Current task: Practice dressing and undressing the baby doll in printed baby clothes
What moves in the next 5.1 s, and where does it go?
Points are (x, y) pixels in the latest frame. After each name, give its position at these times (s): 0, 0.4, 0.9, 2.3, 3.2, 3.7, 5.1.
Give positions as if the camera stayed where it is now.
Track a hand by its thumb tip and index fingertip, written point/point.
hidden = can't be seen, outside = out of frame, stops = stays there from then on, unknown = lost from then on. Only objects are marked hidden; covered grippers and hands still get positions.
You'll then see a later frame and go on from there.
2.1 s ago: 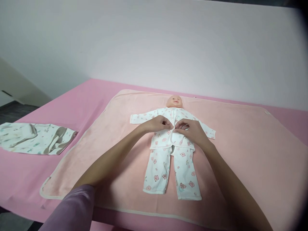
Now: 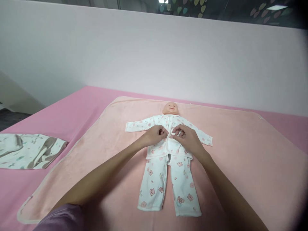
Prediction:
left hand: (169, 135)/(165, 137) (172, 133)/(160, 136) (173, 135)/(167, 138) (170, 132)/(166, 130) (170, 125)/(168, 127) (169, 127)/(167, 129) (174, 124)/(168, 128)
right hand: (172, 136)/(174, 134) (171, 134)/(173, 135) (169, 135)/(174, 136) (176, 130)/(175, 131) (174, 124)/(175, 122) (174, 126)/(171, 123) (171, 126)/(174, 125)

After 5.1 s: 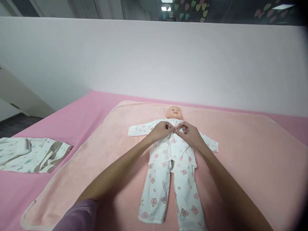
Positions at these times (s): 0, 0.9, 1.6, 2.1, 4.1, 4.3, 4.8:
left hand: (177, 129)/(171, 133) (173, 118)/(174, 119) (175, 118)/(173, 121) (174, 117)/(174, 119) unknown
right hand: (174, 131)/(177, 129) (177, 120)/(177, 119) (174, 121)/(175, 119) (176, 121)/(176, 118) (213, 139)/(213, 141) (219, 139)/(220, 140) (197, 165)/(201, 173)

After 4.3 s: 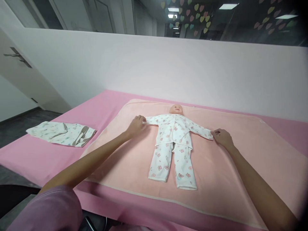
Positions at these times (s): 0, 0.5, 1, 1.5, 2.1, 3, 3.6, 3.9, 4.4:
left hand: (146, 126)/(145, 123) (157, 143)/(155, 144) (168, 132)/(167, 132) (173, 129)/(170, 130) (174, 127)/(172, 130) (174, 121)/(173, 122) stops
right hand: (212, 132)/(213, 133) (192, 149)/(194, 154) (183, 132)/(184, 135) (175, 128)/(176, 131) (175, 127)/(180, 129) (175, 120)/(178, 123) stops

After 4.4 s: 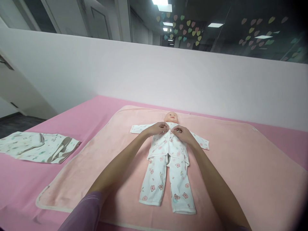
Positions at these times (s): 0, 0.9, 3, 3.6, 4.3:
white baby shirt with pink print: (169, 140) (166, 132) (183, 162) hidden hidden
white baby pants with pink print: (167, 181) (167, 181) (168, 168) (169, 170) (170, 181)
left hand: (170, 131)/(168, 131) (170, 124)/(164, 126) (169, 135)/(164, 128) (164, 159)/(159, 143) (160, 200)/(160, 165)
right hand: (172, 131)/(173, 132) (172, 123)/(174, 126) (178, 136)/(181, 133) (177, 162)/(181, 149) (174, 193)/(179, 168)

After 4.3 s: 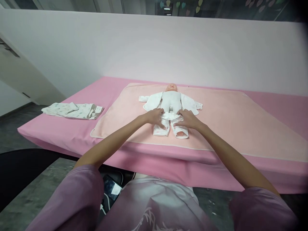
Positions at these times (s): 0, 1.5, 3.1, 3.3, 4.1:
white baby pants with pink print: (171, 123) (182, 110) (175, 106) (174, 101) (176, 101)
left hand: (165, 131)/(163, 115) (185, 73)/(168, 75) (191, 33)/(168, 55) (194, 30)/(172, 53) (189, 29)/(174, 49)
right hand: (174, 127)/(177, 116) (201, 100)/(196, 93) (195, 82)/(196, 77) (185, 65)/(187, 60) (182, 68)/(183, 62)

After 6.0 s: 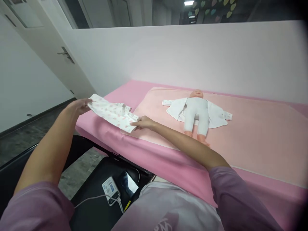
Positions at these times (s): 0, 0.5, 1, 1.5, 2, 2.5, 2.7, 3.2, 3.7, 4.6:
white baby pants with pink print: (113, 114) (100, 121) stops
right hand: (129, 127)/(135, 127) (115, 128)/(122, 128) (145, 117)/(148, 115) (188, 104)/(188, 100) (187, 102)/(189, 99) (189, 100)/(191, 96) (199, 98)/(199, 96) (210, 108)/(210, 106) (217, 113)/(215, 110) (210, 104)/(213, 104)

